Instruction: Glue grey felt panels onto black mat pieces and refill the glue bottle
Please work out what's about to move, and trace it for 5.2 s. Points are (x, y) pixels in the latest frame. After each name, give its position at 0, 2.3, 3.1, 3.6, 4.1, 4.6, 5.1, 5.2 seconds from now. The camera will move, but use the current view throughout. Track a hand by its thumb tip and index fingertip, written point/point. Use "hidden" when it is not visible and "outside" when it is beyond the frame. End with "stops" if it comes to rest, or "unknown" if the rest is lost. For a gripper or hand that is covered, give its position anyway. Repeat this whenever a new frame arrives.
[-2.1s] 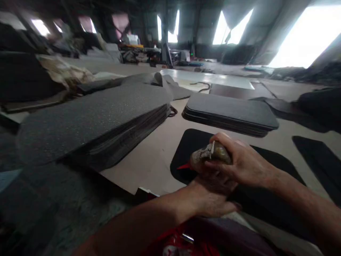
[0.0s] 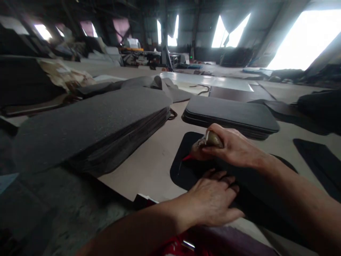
glue bottle with red nozzle: (205, 146) (255, 138) (221, 124) (247, 132) (317, 155) outside outside outside
left hand: (247, 213)/(239, 188) (245, 214)/(241, 188) (245, 214)/(241, 189) (245, 214)/(241, 189) (238, 209)/(238, 188) stops
right hand: (204, 148)/(210, 142) (248, 135)/(255, 133) (221, 125)/(225, 120) (246, 133)/(253, 129) (318, 157)/(327, 152) outside outside outside

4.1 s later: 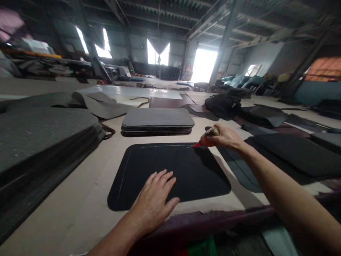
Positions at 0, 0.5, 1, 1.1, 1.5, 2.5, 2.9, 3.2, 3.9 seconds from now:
glue bottle with red nozzle: (208, 137) (223, 140) (244, 162) (241, 158) (221, 141) (253, 179) (260, 181) (225, 180) (149, 176)
right hand: (208, 137)/(211, 133) (223, 140)/(227, 137) (245, 164)/(247, 157) (240, 160)/(245, 154) (222, 142)/(226, 138) (252, 183)/(259, 173) (258, 185)/(263, 175) (225, 185)/(228, 172) (150, 182)/(154, 169)

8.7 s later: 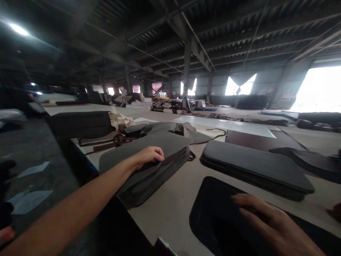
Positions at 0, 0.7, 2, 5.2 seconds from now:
speckled grey felt panel: (143, 149) (141, 149) (143, 149) (160, 137)
left hand: (164, 160)/(163, 160) (164, 162)/(162, 162) (165, 157)/(163, 159) (105, 156)/(98, 153)
right hand: (233, 207)/(234, 198) (168, 155)/(173, 159) (166, 155)/(167, 157) (228, 141)/(224, 144)

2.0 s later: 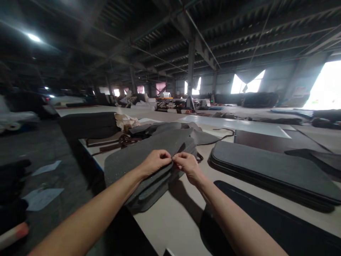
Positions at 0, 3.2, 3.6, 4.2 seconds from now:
speckled grey felt panel: (149, 151) (168, 139) (252, 170) (278, 249)
left hand: (172, 160)/(170, 162) (110, 160)/(102, 156) (189, 163)/(184, 156) (212, 198)/(207, 195)
right hand: (173, 158)/(174, 160) (248, 145)/(240, 147) outside outside

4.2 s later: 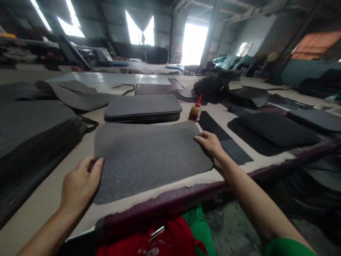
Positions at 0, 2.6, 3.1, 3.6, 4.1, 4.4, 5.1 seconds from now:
speckled grey felt panel: (153, 156) (141, 164) (146, 162) (158, 157) (155, 157) (149, 154) (159, 154)
left hand: (101, 159)/(100, 160) (111, 154)/(110, 158) (113, 157)/(111, 159) (114, 159)/(111, 159) (108, 159)/(103, 151) (133, 158)/(135, 156) (140, 156)/(138, 150)

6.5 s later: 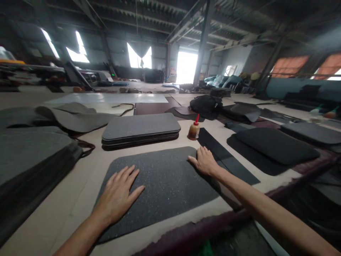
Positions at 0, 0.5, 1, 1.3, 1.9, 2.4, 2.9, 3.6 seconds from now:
left hand: (141, 185)/(139, 170) (140, 186)/(137, 170) (135, 184)/(135, 170) (136, 182)/(129, 168) (142, 175)/(137, 163) stops
right hand: (185, 156)/(194, 147) (179, 172)/(187, 156) (121, 184)/(131, 165) (155, 155)/(164, 146) (177, 175)/(177, 160) (180, 158)/(181, 153) (175, 157)/(178, 148) (185, 161)/(186, 155)

